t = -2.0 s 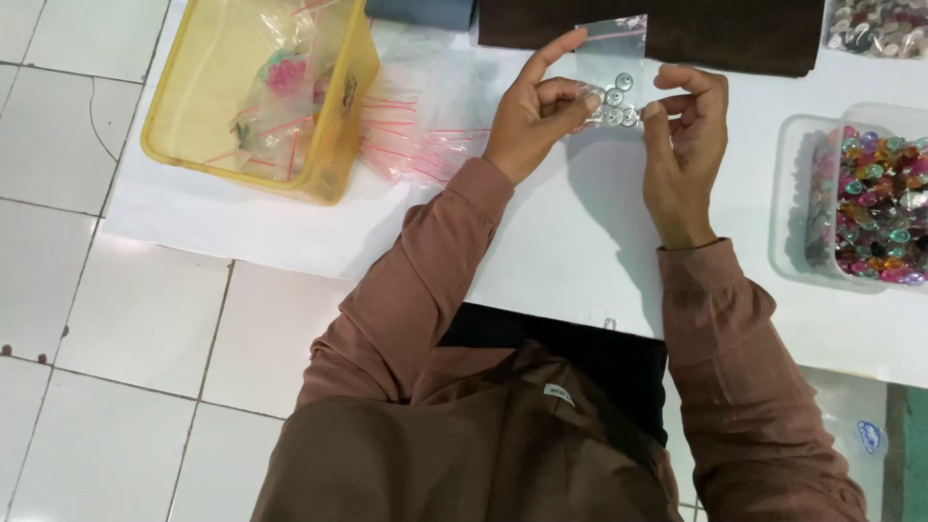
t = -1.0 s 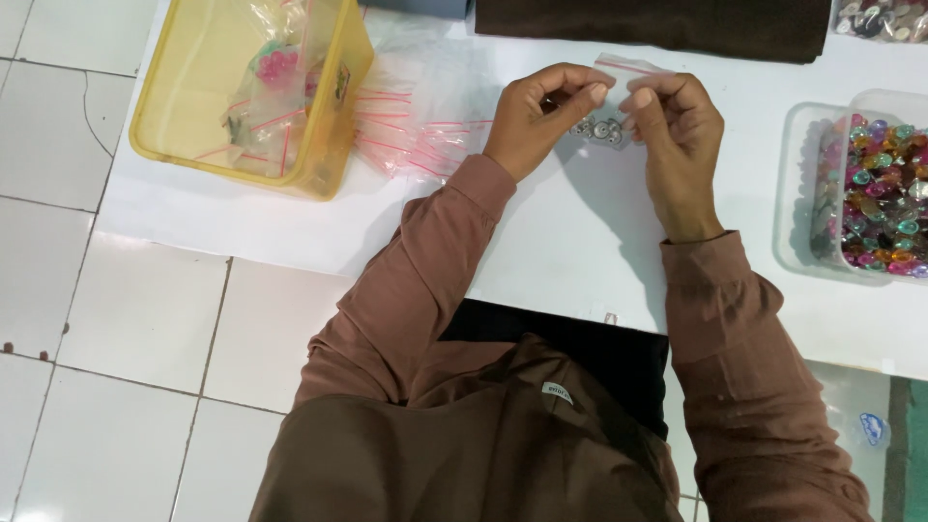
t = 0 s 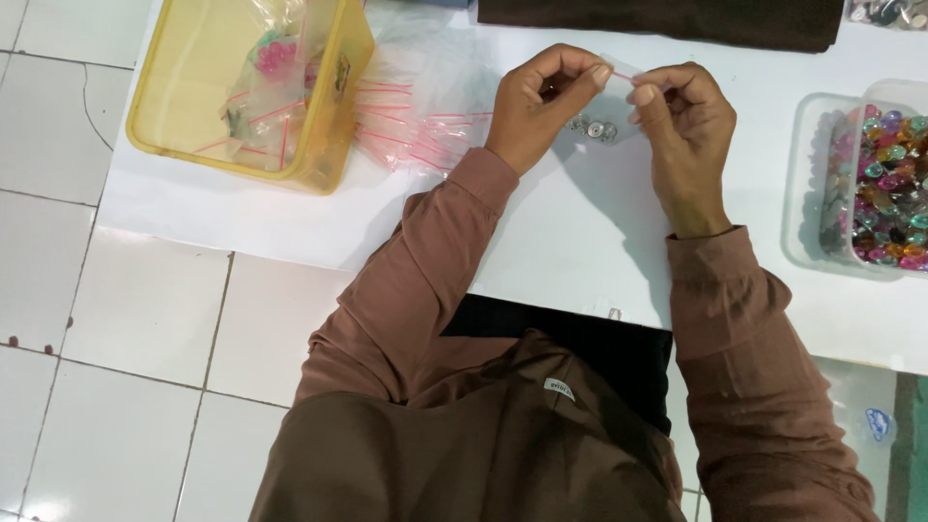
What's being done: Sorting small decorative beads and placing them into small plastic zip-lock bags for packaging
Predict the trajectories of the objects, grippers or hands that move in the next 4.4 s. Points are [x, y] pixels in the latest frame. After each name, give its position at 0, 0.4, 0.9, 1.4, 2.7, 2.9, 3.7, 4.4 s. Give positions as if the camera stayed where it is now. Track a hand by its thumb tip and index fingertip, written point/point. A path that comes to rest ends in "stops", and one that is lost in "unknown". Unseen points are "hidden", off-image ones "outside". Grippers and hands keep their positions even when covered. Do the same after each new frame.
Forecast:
small zip-lock bag of silver beads: [608, 107] [608, 115] [607, 91] [615, 81] [280, 43] stops
left hand: [605, 75]/[601, 82] [615, 89]/[612, 90] [595, 62]/[593, 59] [603, 84]/[603, 75] [580, 138]/[600, 82] [740, 200]/[791, 145] [824, 239]/[850, 236] [813, 243]/[846, 241]
right hand: [642, 85]/[638, 85] [633, 88]/[635, 92] [596, 111]/[606, 107] [596, 116]/[607, 104] [591, 142]/[590, 110] [823, 140]/[831, 104] outside outside

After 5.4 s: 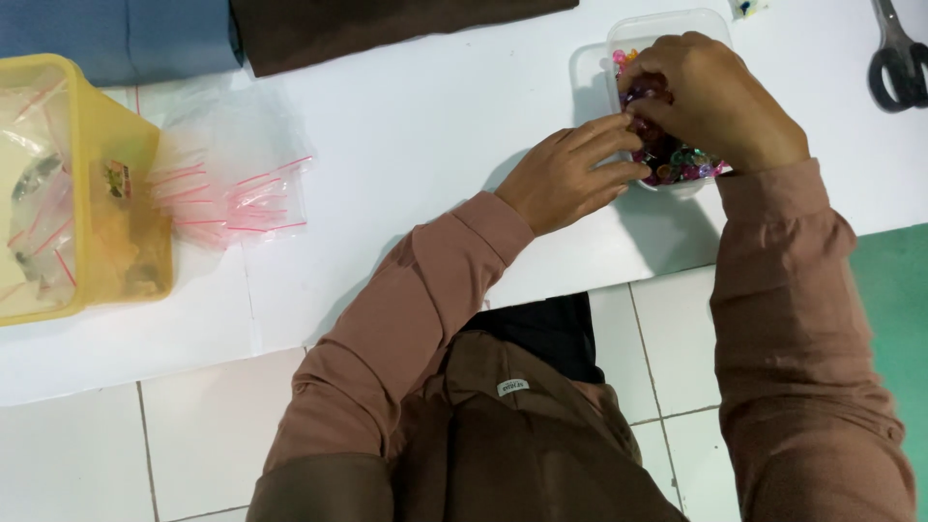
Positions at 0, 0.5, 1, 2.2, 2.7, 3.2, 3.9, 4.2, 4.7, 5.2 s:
bunch of five pink beads: hidden hidden hidden [694, 75] hidden hidden [682, 71] [686, 59] [668, 62] [652, 64]
right hand: [646, 101]/[629, 94] [662, 69]/[651, 64] [657, 89]/[640, 81] [694, 73]/[676, 61] [665, 114]/[647, 101] [672, 67]/[667, 57] [676, 74]/[667, 67] [702, 60]/[686, 57] [657, 85]/[649, 81] [662, 63]/[649, 55]

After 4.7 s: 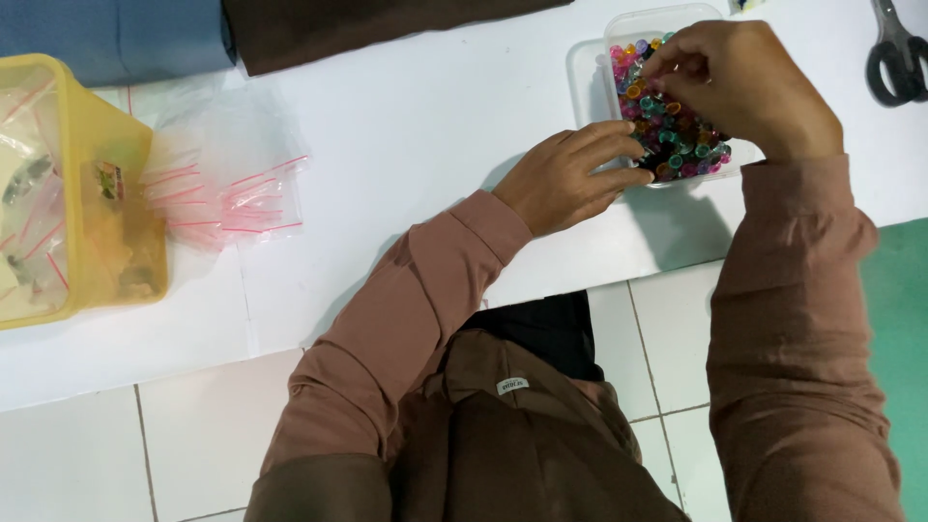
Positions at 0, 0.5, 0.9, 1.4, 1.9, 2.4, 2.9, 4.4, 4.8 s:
bunch of five pink beads: [666, 58] [650, 60] [660, 58] [674, 55] [690, 51] [699, 68] hidden [654, 108] [676, 80]
right hand: [655, 82]/[646, 78] [660, 59]/[647, 51] [628, 78]/[618, 63] [624, 82]/[613, 73] [696, 55]/[685, 48] [707, 75]/[711, 67] [716, 90]/[683, 66] [654, 120]/[637, 110] [672, 96]/[664, 72]

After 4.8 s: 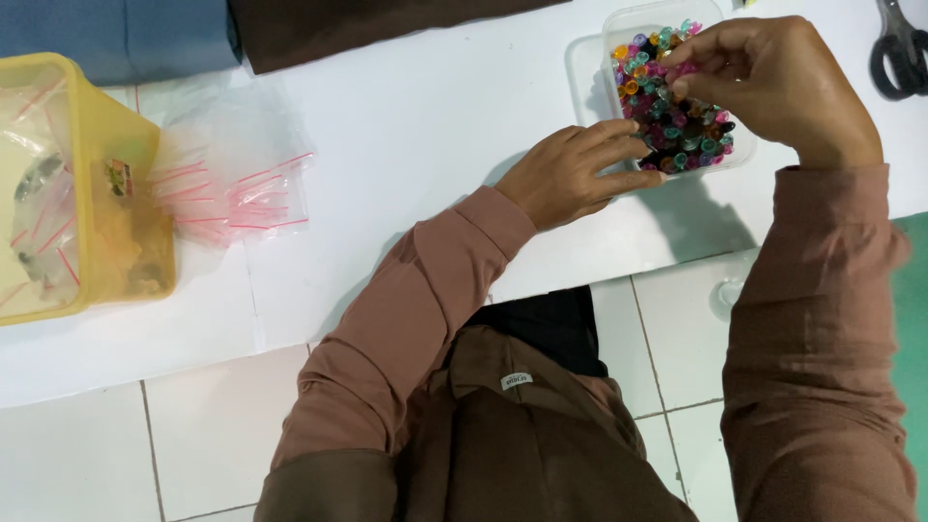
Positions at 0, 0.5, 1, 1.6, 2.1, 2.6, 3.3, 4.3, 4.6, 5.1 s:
bunch of five pink beads: [679, 71] [686, 62] [572, 81] [451, 98] stops
small bunch of pink beads: hidden hidden hidden hidden hidden hidden [683, 59] [672, 54] [689, 44] [680, 82]
left hand: [615, 174]/[660, 175] [616, 166]/[660, 175] [512, 83]/[529, 48] [423, 100]/[458, 64] [536, 124]/[546, 85] [609, 200]/[653, 167] [607, 199]/[651, 170] [603, 199]/[647, 170] stops
right hand: [674, 88]/[667, 64] [678, 72]/[677, 53] [562, 91]/[553, 71] [475, 96]/[448, 85] [647, 65]/[618, 44] [741, 62]/[713, 41] [685, 65]/[669, 55] [675, 62]/[667, 49] [683, 49]/[677, 35] [677, 87]/[675, 71]

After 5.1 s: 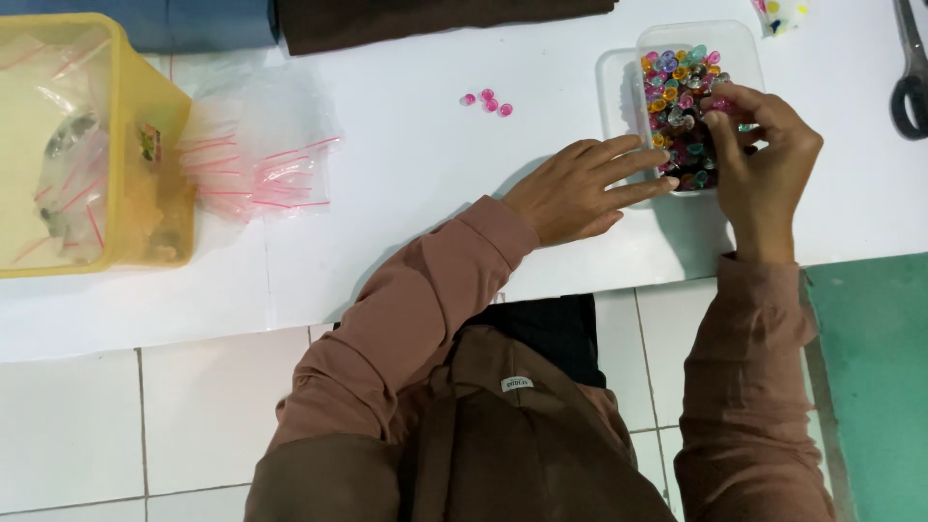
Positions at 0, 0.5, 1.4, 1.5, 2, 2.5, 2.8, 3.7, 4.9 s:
bunch of five pink beads: [487, 103] [491, 104] [447, 104] [447, 104] [447, 104] [447, 97] [444, 97] [454, 106] [444, 98]
small bunch of pink beads: [715, 103] [558, 92] [493, 100] [495, 99] [493, 97] hidden hidden [476, 98] [470, 104]
left hand: [617, 206]/[671, 181] [497, 127]/[505, 124] [429, 166]/[426, 83] [426, 166]/[424, 102] [443, 126]/[440, 118] [425, 89]/[430, 91] [433, 97]/[437, 75] [445, 100]/[443, 101] [441, 102]/[438, 85]
right hand: [711, 108]/[711, 92] [548, 100]/[541, 78] [485, 106]/[470, 82] [487, 106]/[473, 87] [488, 108]/[477, 87] [470, 109]/[461, 85] [467, 114]/[447, 79] [477, 102]/[470, 83] [462, 110]/[454, 94]

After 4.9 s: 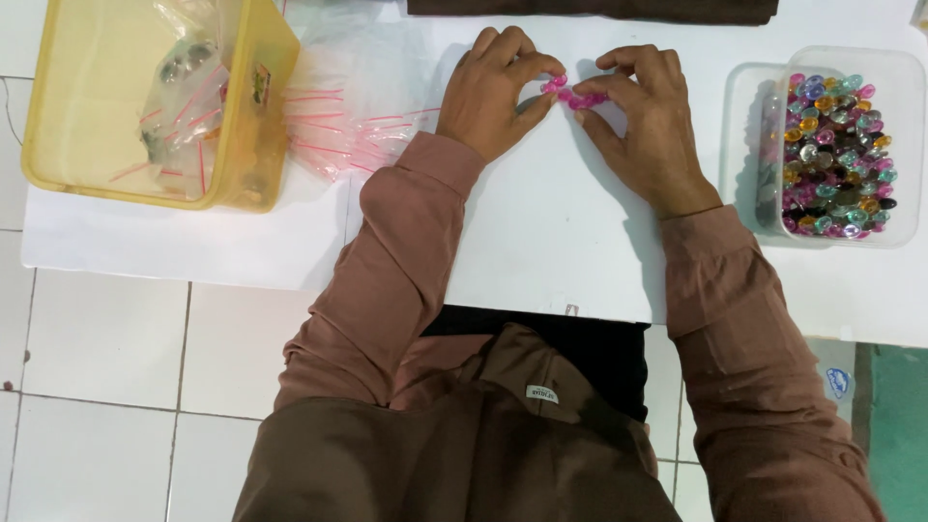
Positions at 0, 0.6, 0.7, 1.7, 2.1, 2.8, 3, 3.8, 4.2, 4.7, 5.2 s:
single pink bead: hidden hidden hidden hidden hidden hidden hidden hidden hidden [743, 58] [603, 101]
left hand: [553, 92]/[557, 74] [562, 111]/[572, 82] [562, 112]/[571, 87] [562, 112]/[573, 75] [557, 115]/[572, 76] [562, 108]/[573, 74] [563, 104]/[582, 82] [737, 212]/[790, 150] [750, 243]/[807, 200] [664, 166]/[687, 117] [588, 138]/[593, 59]
right hand: [578, 106]/[577, 87] [585, 101]/[584, 88] [587, 99]/[584, 87] [602, 103]/[594, 84] [597, 102]/[590, 85] [598, 112]/[596, 80] [609, 108]/[595, 81] [906, 108]/[895, 80] [844, 142]/[824, 118] [741, 64]/[741, 50] [607, 98]/[599, 76]

